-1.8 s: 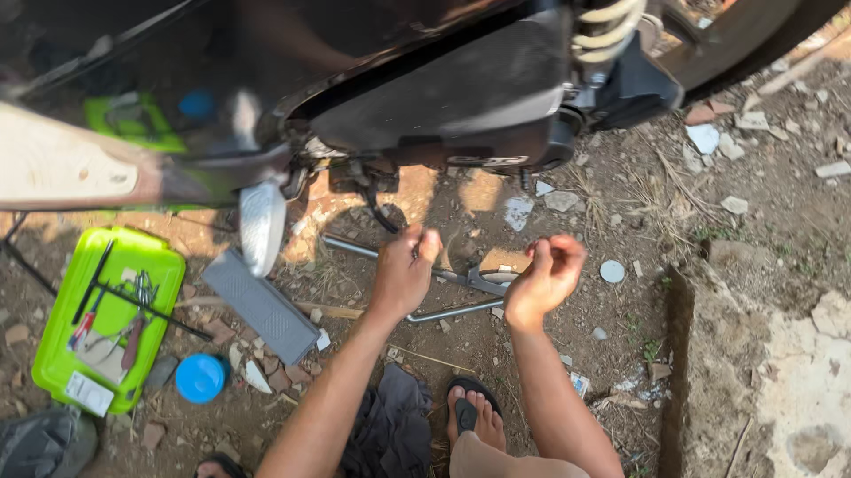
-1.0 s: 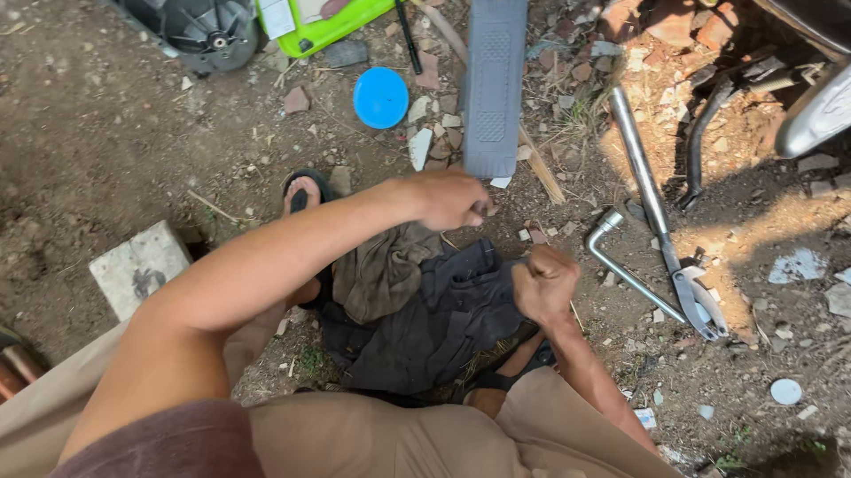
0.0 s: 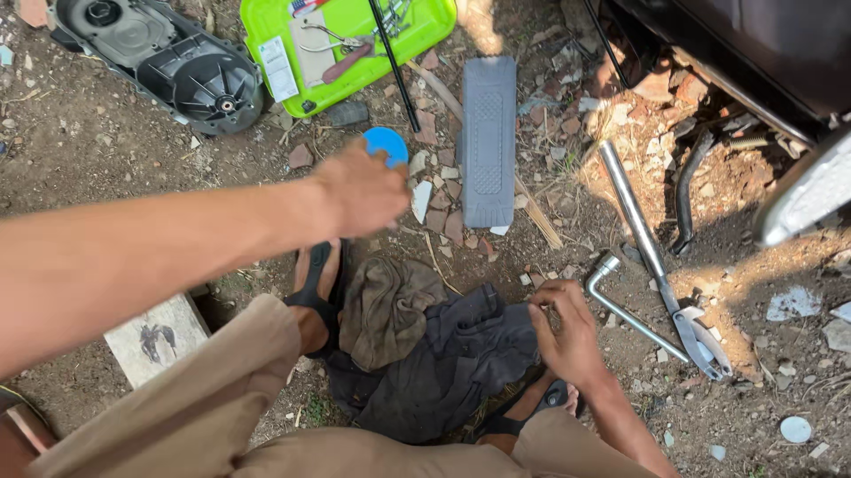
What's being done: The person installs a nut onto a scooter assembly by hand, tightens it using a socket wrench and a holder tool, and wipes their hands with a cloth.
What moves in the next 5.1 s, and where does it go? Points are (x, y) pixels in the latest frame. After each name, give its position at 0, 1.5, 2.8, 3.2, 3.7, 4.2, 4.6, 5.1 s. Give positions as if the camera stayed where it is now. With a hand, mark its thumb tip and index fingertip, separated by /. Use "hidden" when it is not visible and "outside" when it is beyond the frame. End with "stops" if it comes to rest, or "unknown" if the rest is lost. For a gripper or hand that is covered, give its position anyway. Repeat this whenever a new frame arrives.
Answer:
small silver nut: (308, 106) (308, 106) hidden hidden (326, 136) (448, 233) (580, 336) hidden
dark metal washer: hidden hidden hidden hidden (314, 116) (506, 291) (633, 314) (781, 340)
left hand: (382, 231)/(377, 206) (361, 111)/(355, 111) (323, 127)/(329, 103) (299, 131)/(296, 124) (304, 114)/(317, 107) (441, 221)/(458, 222) (593, 355)/(590, 343) (623, 306)/(614, 293)
right hand: (532, 307)/(534, 300) (447, 178)/(445, 167) (340, 152)/(346, 154) (287, 124)/(297, 127) (322, 142)/(329, 137) (502, 304)/(507, 302) (662, 368)/(665, 378) (765, 326)/(815, 353)

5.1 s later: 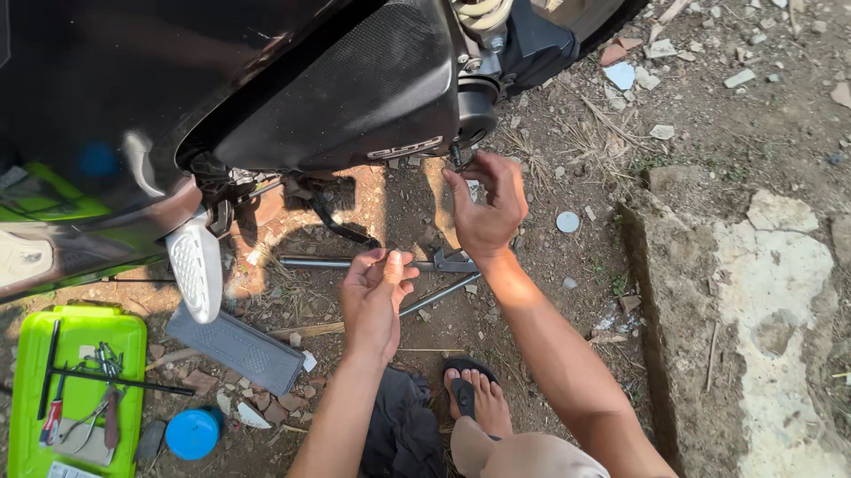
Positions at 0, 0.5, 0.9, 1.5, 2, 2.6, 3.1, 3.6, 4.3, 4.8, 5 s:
small silver nut: hidden hidden hidden (435, 224) (456, 221) (463, 164) (462, 155) (465, 154) (465, 155) (461, 150) (465, 144)
dark metal washer: (459, 169) (459, 149) (460, 148) hidden hidden hidden hidden hidden hidden hidden hidden
left hand: (395, 256)/(392, 253) (422, 252)/(419, 250) (434, 244)/(429, 243) (429, 228)/(434, 230) (438, 218)/(457, 227) (444, 232)/(448, 230) (443, 239)/(449, 238) (440, 238)/(448, 236) stops
right hand: (448, 173)/(474, 154) (444, 156)/(471, 142) (445, 153)/(470, 138) (467, 178)/(487, 159) (453, 236)/(458, 214) (456, 175)/(470, 167) (468, 156)/(463, 166) (471, 152)/(463, 166) (477, 156)/(454, 182) (470, 143)/(469, 162) (472, 144)/(469, 152)

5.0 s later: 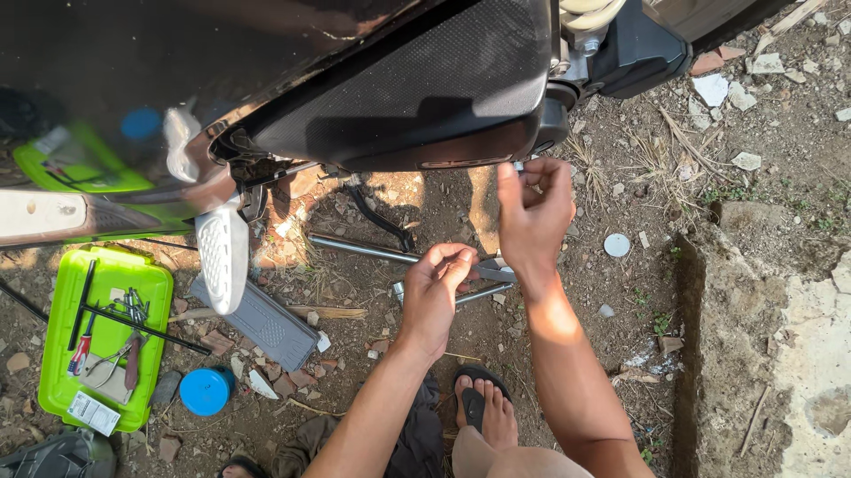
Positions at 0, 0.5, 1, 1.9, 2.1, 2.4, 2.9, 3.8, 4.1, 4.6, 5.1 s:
left hand: (467, 256)/(474, 253) (468, 254)/(476, 253) (473, 237)/(478, 234) (487, 142)/(481, 160) (486, 143)/(493, 179) (489, 140)/(491, 177) (487, 142)/(495, 171) (491, 138)/(490, 149) (496, 138)/(501, 167) (495, 144)/(502, 174) (394, 243)/(403, 240)
right hand: (526, 164)/(520, 171) (522, 156)/(509, 176) (527, 162)/(496, 174) (517, 154)/(505, 173) (525, 163)/(492, 183) (524, 161)/(500, 171) (521, 162)/(485, 181) (537, 162)/(499, 173) (531, 149)/(504, 162) (522, 154)/(502, 168) (504, 238)/(498, 253)

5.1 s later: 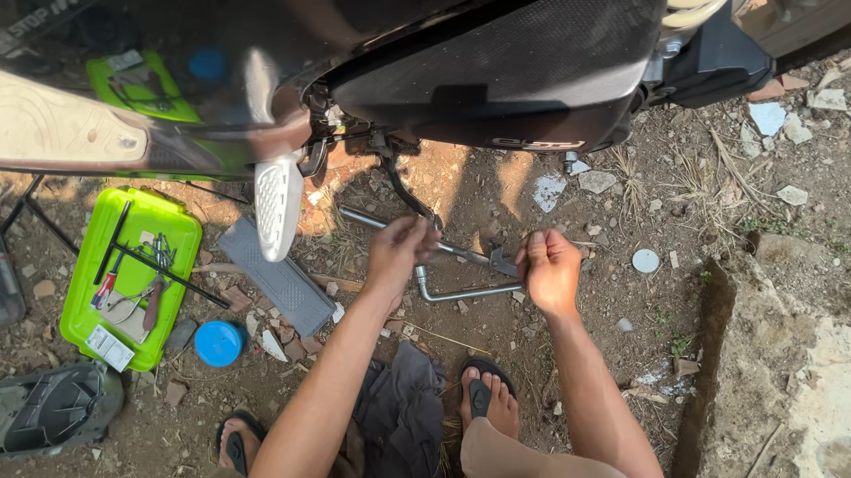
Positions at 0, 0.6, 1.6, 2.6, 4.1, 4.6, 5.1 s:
long-handled metal holder tool: (452, 248) (448, 248) (646, 216) (677, 167) (679, 163) (740, 172) (697, 173)
left hand: (423, 223)/(429, 222) (465, 283)/(465, 245) (617, 245)/(624, 242) (576, 164)/(574, 163) (560, 157)/(558, 159) (567, 159)/(573, 155) (556, 164)/(554, 155)
right hand: (532, 232)/(523, 246) (511, 278)/(506, 261) (592, 264)/(597, 234) (592, 187)/(603, 203) (592, 167)/(611, 185) (612, 165)/(665, 180) (596, 164)/(634, 183)

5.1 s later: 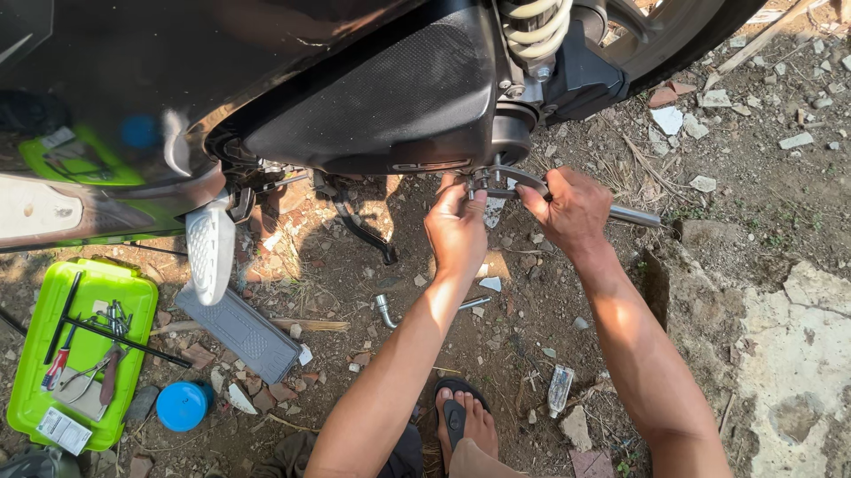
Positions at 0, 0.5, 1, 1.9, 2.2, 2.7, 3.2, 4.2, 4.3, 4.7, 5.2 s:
long-handled metal holder tool: (556, 197) (530, 194) (523, 202) (523, 199) (524, 196) (526, 199) (530, 193) (534, 191) (530, 190) stops
left hand: (481, 191)/(479, 183) (474, 186)/(464, 178) (452, 239)/(437, 225) (488, 228)/(460, 196) (498, 217)/(441, 175) (483, 211)/(439, 183) (486, 212)/(440, 175) (479, 206)/(440, 169) (478, 206)/(442, 169) (474, 199)/(440, 172) (491, 202)/(443, 172)
right hand: (516, 187)/(554, 200) (507, 187)/(530, 195) (505, 200)/(521, 193) (523, 195)/(537, 211) (519, 195)/(540, 206) (513, 201)/(538, 206) (519, 191)/(541, 201) (519, 188)/(545, 200) (516, 189)/(539, 201) (516, 189)/(533, 198) (515, 190)/(529, 188)

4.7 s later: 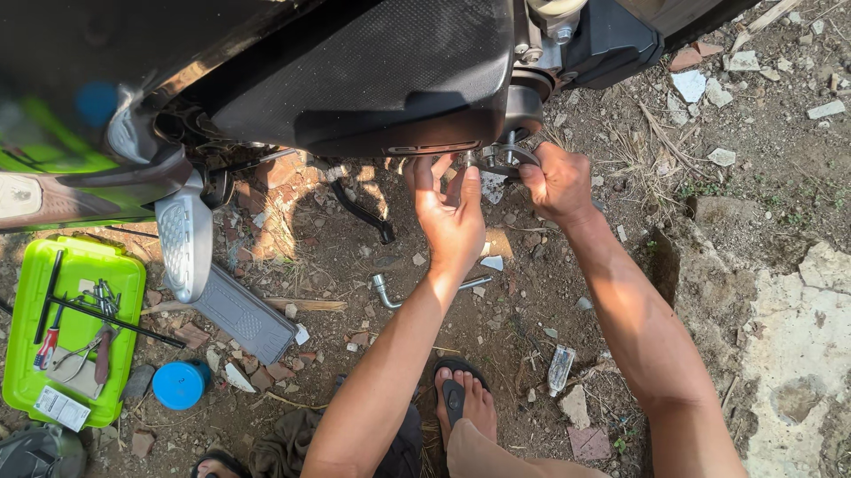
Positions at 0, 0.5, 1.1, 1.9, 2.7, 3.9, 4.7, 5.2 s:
long-handled metal holder tool: (531, 161) (533, 159) (535, 159) (541, 206) (542, 192) (546, 191) (553, 192) (551, 198)
L-shaped socket wrench: (404, 303) (404, 303) (404, 303) (404, 303) (426, 317) (563, 264) (578, 259) (574, 269)
left hand: (474, 171)/(437, 138) (492, 175)/(440, 140) (546, 188)/(502, 117) (464, 198)/(509, 159) (455, 192)/(492, 145) (461, 193)/(500, 144) (499, 209)/(497, 146) (497, 206)/(496, 156)
right hand: (522, 160)/(540, 170) (521, 161)/(537, 158) (518, 159)/(534, 153) (436, 294)/(445, 286) (432, 307)/(434, 295) (592, 230)/(578, 219) (599, 225)/(575, 208) (603, 223)/(565, 213)

